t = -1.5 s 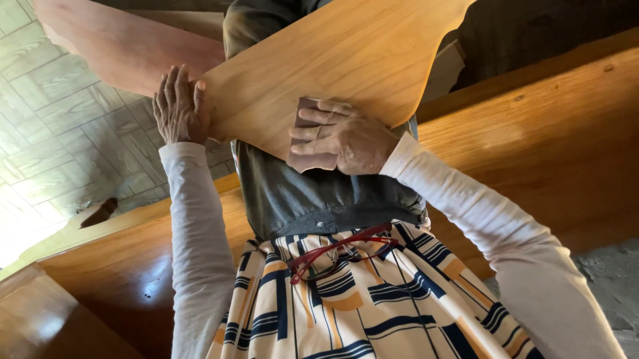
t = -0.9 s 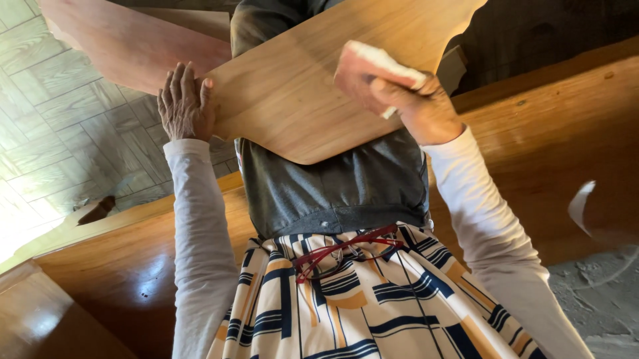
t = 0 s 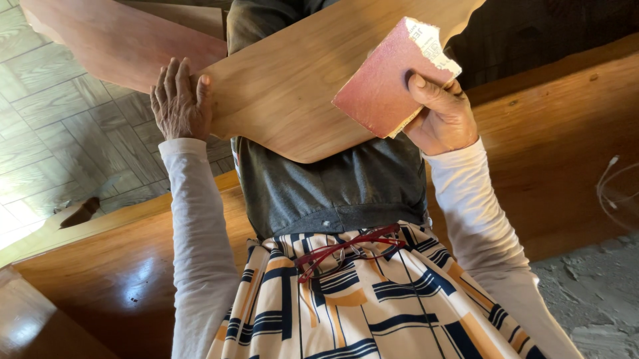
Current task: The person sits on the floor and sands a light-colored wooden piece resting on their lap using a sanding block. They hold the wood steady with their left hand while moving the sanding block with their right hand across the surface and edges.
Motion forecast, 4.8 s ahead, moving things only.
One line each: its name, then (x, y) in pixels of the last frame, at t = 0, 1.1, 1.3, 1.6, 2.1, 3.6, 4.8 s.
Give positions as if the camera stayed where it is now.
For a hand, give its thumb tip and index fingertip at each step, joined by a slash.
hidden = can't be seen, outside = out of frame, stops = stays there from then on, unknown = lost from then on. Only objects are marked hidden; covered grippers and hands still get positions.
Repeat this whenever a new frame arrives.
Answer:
reddish-brown sandpaper block: (394, 78) (294, 137) (295, 138) (296, 138) (384, 68) (411, 7) (351, 29)
left hand: (204, 80)/(185, 60) (208, 81)/(186, 61) (208, 80)/(186, 61) (208, 80)/(186, 60) (209, 81)/(186, 61) (170, 81)/(163, 61) (103, 132)/(131, 94)
right hand: (415, 81)/(416, 56) (287, 156)/(268, 146) (289, 158)/(269, 145) (291, 156)/(270, 146) (373, 87)/(355, 76) (379, 21)/(386, 6) (332, 43)/(324, 23)

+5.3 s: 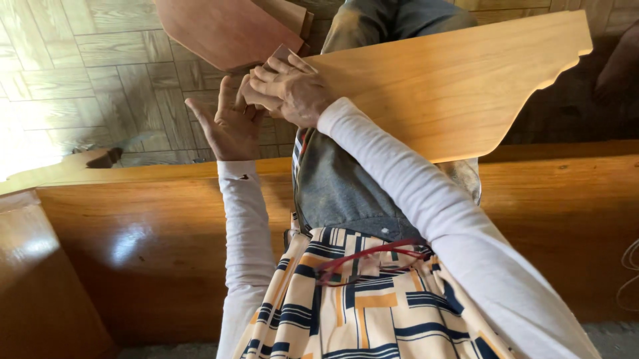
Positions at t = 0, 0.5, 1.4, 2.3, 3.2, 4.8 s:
reddish-brown sandpaper block: (275, 78) (292, 86) (272, 95) (356, 148) (396, 90) (482, 120)
left hand: (189, 104)/(232, 79) (199, 111)/(244, 88) (201, 104)/(243, 84) (301, 67)/(294, 43) (322, 102)/(302, 67) (357, 89)/(342, 53)
right hand: (265, 107)/(248, 83) (271, 105)/(262, 92) (262, 111)/(251, 100) (343, 177)/(343, 160) (379, 100)/(370, 74) (460, 135)/(464, 110)

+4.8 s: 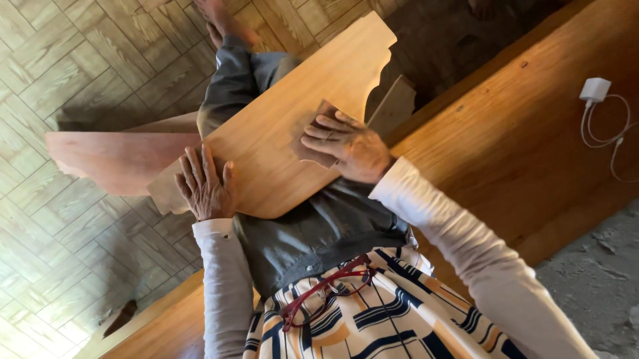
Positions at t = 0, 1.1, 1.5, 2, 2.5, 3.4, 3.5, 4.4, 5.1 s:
reddish-brown sandpaper block: (323, 135) (303, 95) (304, 94) (304, 94) (303, 94) (303, 94) (302, 93) (348, 45) (274, 137)
left hand: (230, 165)/(203, 147) (231, 165)/(204, 148) (232, 164)/(204, 146) (231, 163)/(204, 147) (230, 162)/(203, 146) (231, 162)/(204, 146) (231, 162)/(204, 147) (191, 185)/(167, 173) (263, 171)/(235, 151)
right hand: (319, 154)/(302, 138) (290, 111)/(285, 94) (292, 114)/(283, 95) (292, 113)/(284, 94) (293, 115)/(283, 95) (292, 113)/(283, 95) (292, 114)/(283, 95) (333, 69)/(328, 42) (277, 157)/(257, 134)

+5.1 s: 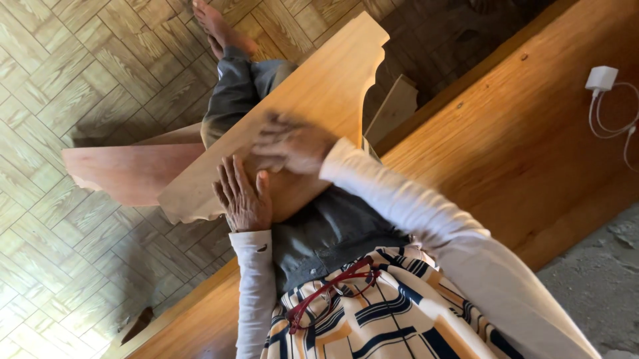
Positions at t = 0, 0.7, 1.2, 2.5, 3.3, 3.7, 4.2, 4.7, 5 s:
light shaped wooden board: (286, 132) (281, 135) (281, 137) (275, 141) stops
reddish-brown sandpaper block: (275, 142) (351, 42) (351, 41) (351, 42) (352, 43) (352, 42) (354, 43) (353, 43) (342, 57)
right hand: (279, 161)/(258, 140) (334, 49)/(334, 32) (332, 49)/(334, 32) (332, 52)/(334, 35) (333, 53)/(335, 36) (333, 53)/(336, 37) (334, 53)/(336, 37) (334, 52)/(336, 35) (328, 69)/(326, 46)

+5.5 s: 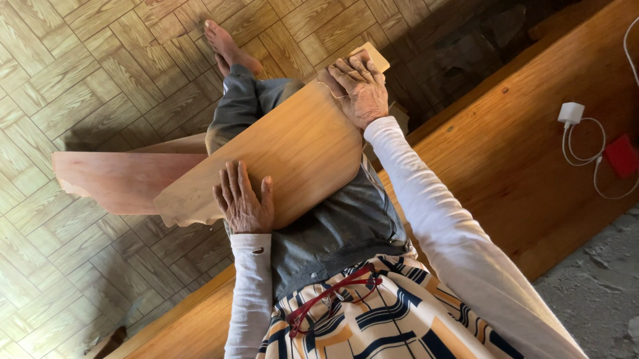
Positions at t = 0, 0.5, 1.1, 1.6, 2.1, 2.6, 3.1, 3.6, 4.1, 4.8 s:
reddish-brown sandpaper block: (344, 76) (344, 76) (307, 137) (349, 82) (335, 105) (341, 110) (340, 108) (343, 109) (342, 114) (355, 86)
right hand: (331, 86)/(330, 67) (328, 89)/(327, 69) (301, 156)/(287, 141) (350, 98)/(335, 79) (328, 125)/(319, 107) (344, 124)/(323, 112) (342, 129)/(330, 105) (348, 123)/(334, 108) (350, 132)/(332, 114) (353, 101)/(348, 80)

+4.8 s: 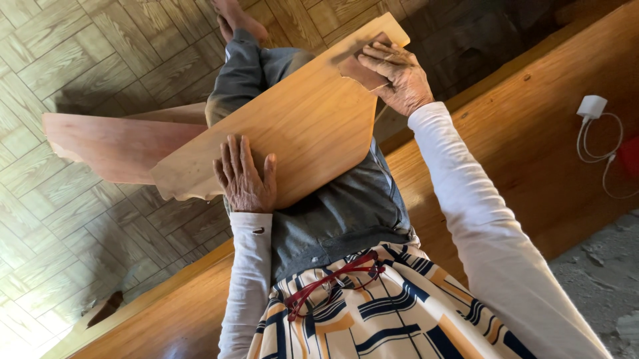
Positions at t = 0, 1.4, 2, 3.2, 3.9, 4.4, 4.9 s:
reddish-brown sandpaper block: (367, 63) (359, 74) (359, 74) (371, 38) (368, 76) (366, 66) (366, 42)
left hand: (272, 158)/(241, 140) (271, 159)/(242, 139) (306, 162)/(279, 135) (314, 146)/(290, 117) (312, 144)/(291, 115) (313, 142)/(290, 114) (335, 156)/(311, 127)
right hand: (364, 80)/(361, 56) (356, 96)/(353, 69) (360, 93)/(352, 69) (369, 61)/(362, 29) (367, 95)/(364, 70) (360, 85)/(360, 57) (358, 59)/(360, 32)

